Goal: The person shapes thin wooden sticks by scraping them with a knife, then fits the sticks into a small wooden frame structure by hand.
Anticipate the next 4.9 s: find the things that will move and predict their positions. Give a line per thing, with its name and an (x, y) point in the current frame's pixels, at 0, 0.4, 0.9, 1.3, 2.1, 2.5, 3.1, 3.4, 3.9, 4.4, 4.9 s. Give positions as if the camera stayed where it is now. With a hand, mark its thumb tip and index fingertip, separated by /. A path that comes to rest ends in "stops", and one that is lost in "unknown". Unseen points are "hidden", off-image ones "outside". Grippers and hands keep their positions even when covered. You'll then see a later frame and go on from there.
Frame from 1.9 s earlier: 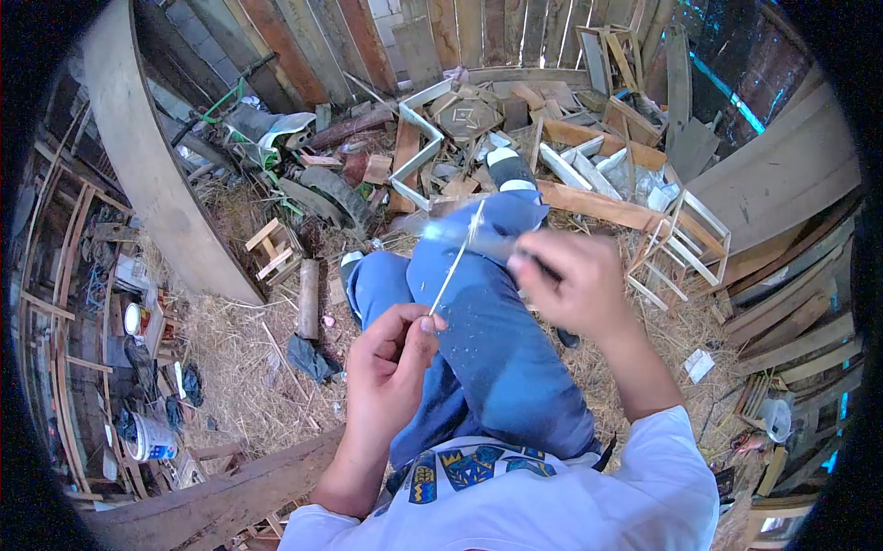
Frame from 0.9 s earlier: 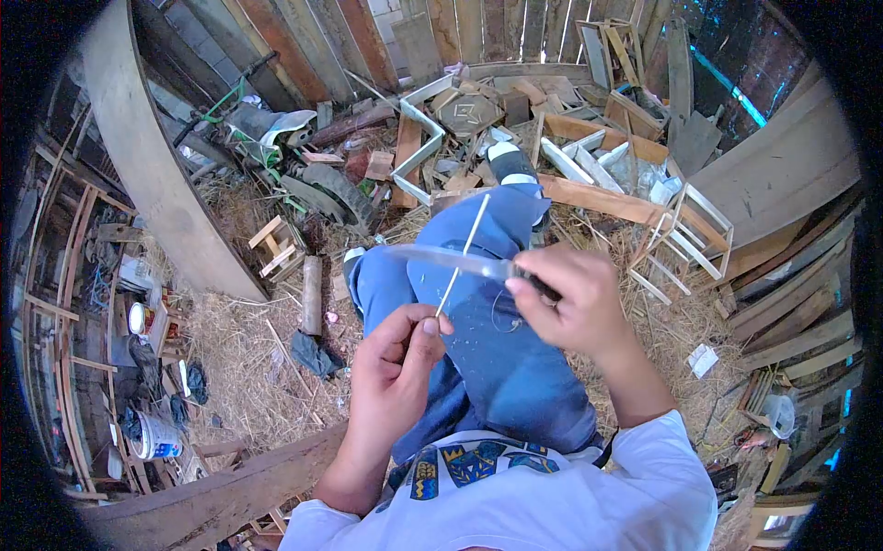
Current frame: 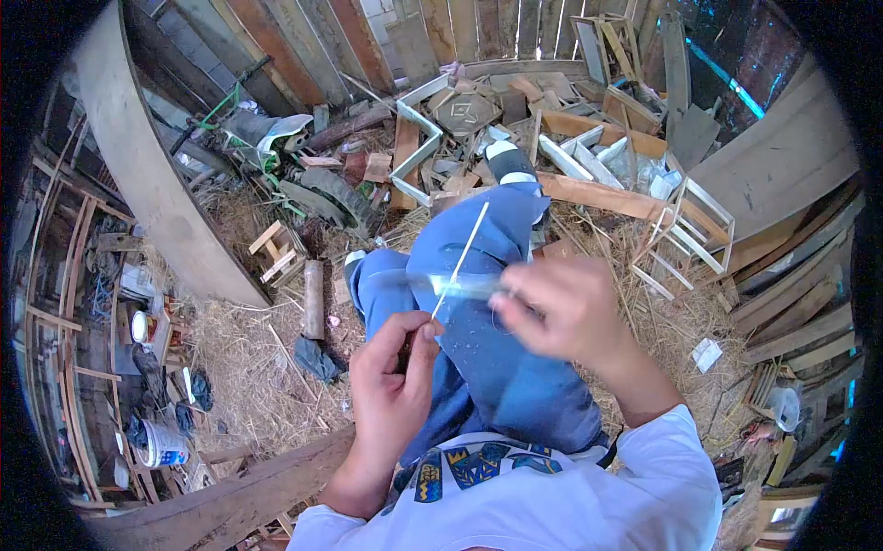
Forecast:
knife with dark handle: (469, 285) (470, 282) (471, 279) (459, 312) (491, 247) (493, 256) (454, 318) (456, 308) (457, 303) (458, 310) (451, 328)
thin wooden stick: (448, 287) (446, 295) (450, 289) (450, 295) (441, 294) (443, 299) (448, 298) (455, 295) (451, 296) (459, 297) (458, 303)
left hand: (428, 328)/(434, 329) (428, 330)/(434, 335) (436, 327)/(448, 327) (431, 334)/(441, 332) (425, 339)/(436, 339) (425, 339)/(436, 341) (434, 338)/(448, 338) (441, 339)/(457, 343) (435, 339)/(448, 343) (441, 343)/(454, 349) (443, 340)/(461, 348)
right hand: (499, 297)/(515, 285) (515, 275)/(525, 266) (496, 309)/(509, 297) (493, 318)/(505, 306) (513, 272)/(524, 269) (517, 272)/(529, 265) (488, 330)/(498, 318) (482, 328)/(500, 315) (487, 319)/(499, 304) (489, 321)/(502, 307) (481, 333)/(500, 318)

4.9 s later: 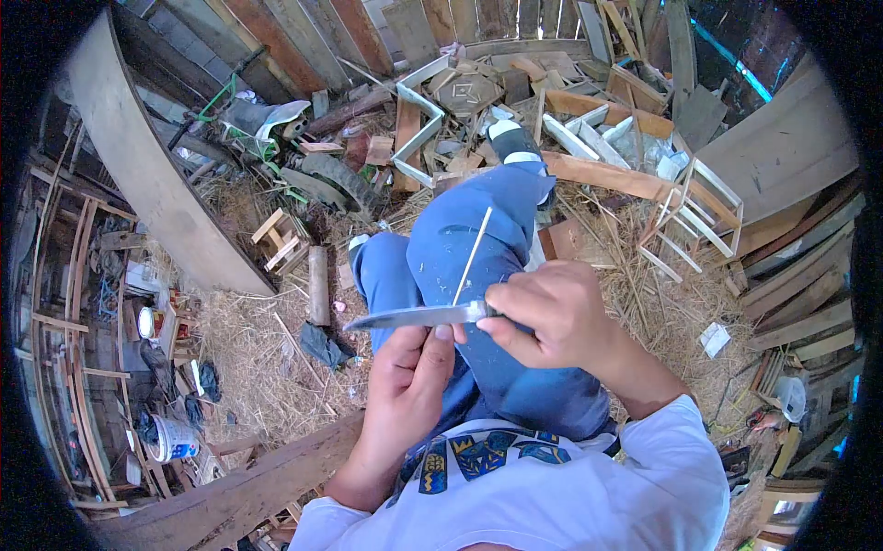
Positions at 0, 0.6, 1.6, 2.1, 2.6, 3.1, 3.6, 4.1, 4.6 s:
knife with dark handle: (453, 314) (479, 258) (450, 314) (460, 281) (492, 228) (459, 311) (464, 288) (522, 173) (482, 183)
right hand: (484, 319)/(504, 303) (501, 297)/(518, 284) (482, 320)/(496, 305) (489, 299)/(501, 290) (523, 243)/(530, 242) (490, 322)/(508, 306) (492, 305)/(512, 291) (542, 208)/(551, 207) (482, 233)/(476, 240)

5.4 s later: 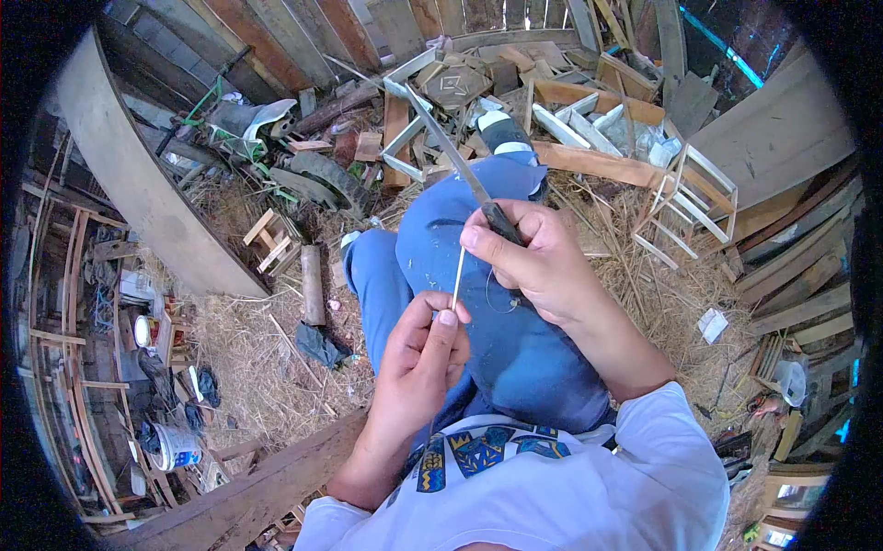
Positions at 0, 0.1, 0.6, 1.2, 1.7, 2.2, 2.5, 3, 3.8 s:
knife with dark handle: (470, 179) (471, 179) (471, 180) (465, 188) (451, 290) (462, 264) (445, 312) (443, 317) (446, 308)
left hand: (450, 307)/(466, 313) (449, 309)/(465, 312) (453, 307)/(466, 311) (445, 307)/(464, 317) (441, 312)/(461, 322) (437, 317)/(451, 330) (436, 320)/(450, 332) (438, 319)/(453, 332) (433, 316)/(448, 326)

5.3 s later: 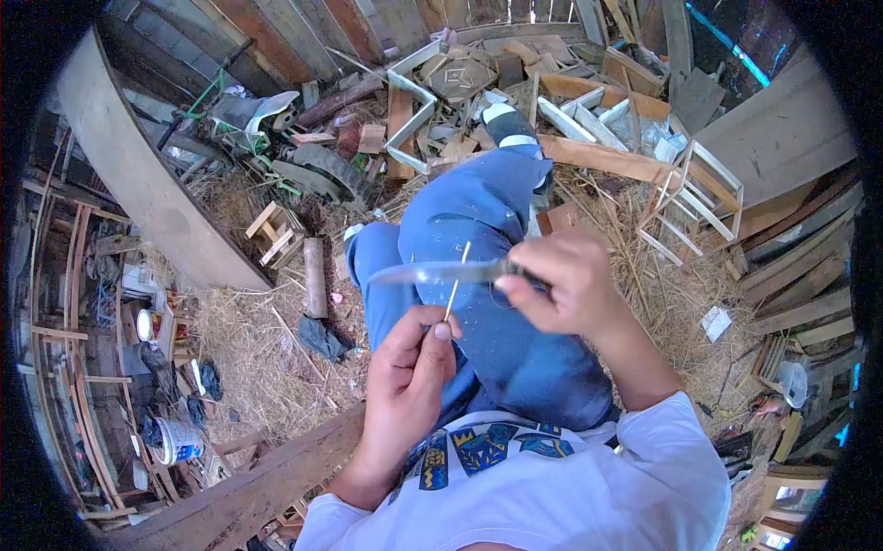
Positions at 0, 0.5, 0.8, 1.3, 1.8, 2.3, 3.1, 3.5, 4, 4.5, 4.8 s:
knife with dark handle: (469, 271) (494, 211) (488, 234) (461, 282) (444, 315) (442, 331) (450, 303) (445, 315) (465, 267) (479, 194) (497, 165)
thin wooden stick: (451, 298) (441, 293) (442, 290) (451, 297) (457, 289) (463, 295) (457, 280) (458, 288) (453, 292) (471, 288) (469, 287)
left hand: (444, 326)/(457, 334) (435, 324)/(447, 328) (431, 320)/(438, 317) (438, 326)/(444, 323) (443, 327)/(456, 326) (447, 332)/(461, 337) (442, 327)/(454, 328) (445, 325)/(460, 328) (446, 325)/(460, 328) (459, 315)/(464, 317) (454, 320)/(462, 319)
right hand: (492, 296)/(515, 282) (513, 231)/(532, 234) (511, 253)/(521, 251) (490, 286)/(505, 274) (474, 319)/(499, 297) (473, 323)/(498, 303) (477, 313)/(504, 293) (473, 319)/(505, 299) (489, 277)/(513, 265) (487, 251)/(480, 255) (493, 231)/(484, 241)

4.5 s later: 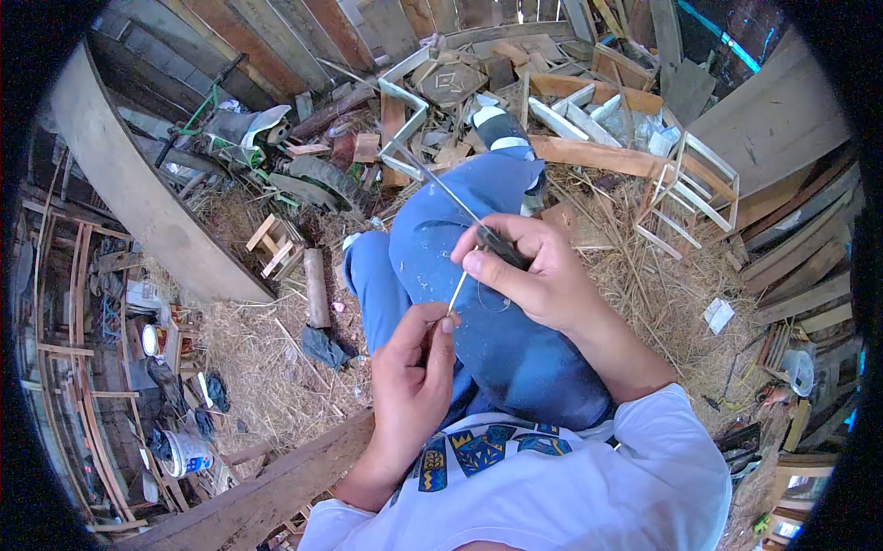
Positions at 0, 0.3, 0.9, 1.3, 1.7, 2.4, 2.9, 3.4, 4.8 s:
knife with dark handle: (457, 201) (474, 171) (445, 262) (440, 256) (427, 304) (418, 314) (431, 298) (437, 284) (426, 314)
thin wooden stick: (455, 293) (454, 293) (443, 285) (438, 288) (436, 283) (439, 282) (435, 286) (430, 287) (426, 284)
left hand: (446, 320)/(451, 322) (442, 325)/(449, 324) (424, 328)/(431, 320) (424, 331)/(430, 328) (421, 327)/(430, 325) (420, 328)/(433, 329) (418, 329)/(434, 332) (417, 326)/(433, 329) (414, 325)/(432, 337)
right hand: (466, 257)/(462, 261) (472, 236)/(466, 246) (478, 273)/(481, 266) (477, 273)/(485, 276) (458, 308)/(466, 305) (460, 310)/(469, 312) (464, 300)/(473, 300) (466, 305)/(476, 306) (471, 313)/(478, 315)

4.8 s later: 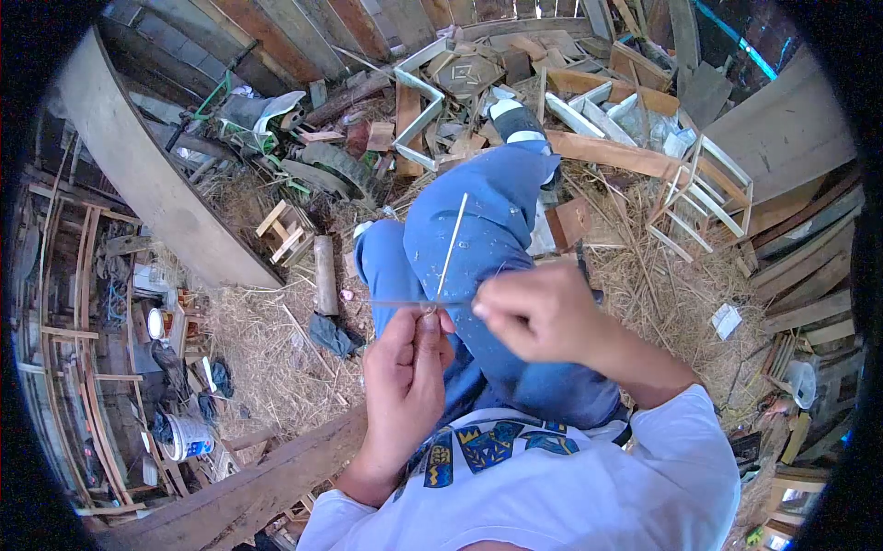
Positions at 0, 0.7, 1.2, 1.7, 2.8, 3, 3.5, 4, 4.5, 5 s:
knife with dark handle: (441, 304) (463, 255) (475, 226) (477, 226) (452, 261) (463, 223) (474, 207) (465, 227) (457, 238) (448, 260)
thin wooden stick: (444, 274) (439, 280) (445, 286) (452, 289) (447, 305) (449, 304) (456, 308) (454, 301) (446, 302) (445, 299)
left hand: (430, 316)/(448, 328) (430, 318)/(450, 330) (434, 320)/(452, 335) (437, 316)/(456, 341) (435, 320)/(447, 346) (433, 321)/(445, 348) (437, 330)/(447, 354) (440, 318)/(452, 344) (432, 320)/(440, 344) (432, 321)/(440, 340)
right hand: (488, 306)/(495, 307) (493, 277)/(502, 277) (505, 257)/(510, 260) (497, 273)/(507, 278) (483, 278)/(493, 283) (486, 259)/(497, 265) (501, 233)/(512, 244) (490, 248)/(502, 255) (481, 268)/(492, 273) (480, 275)/(493, 280)

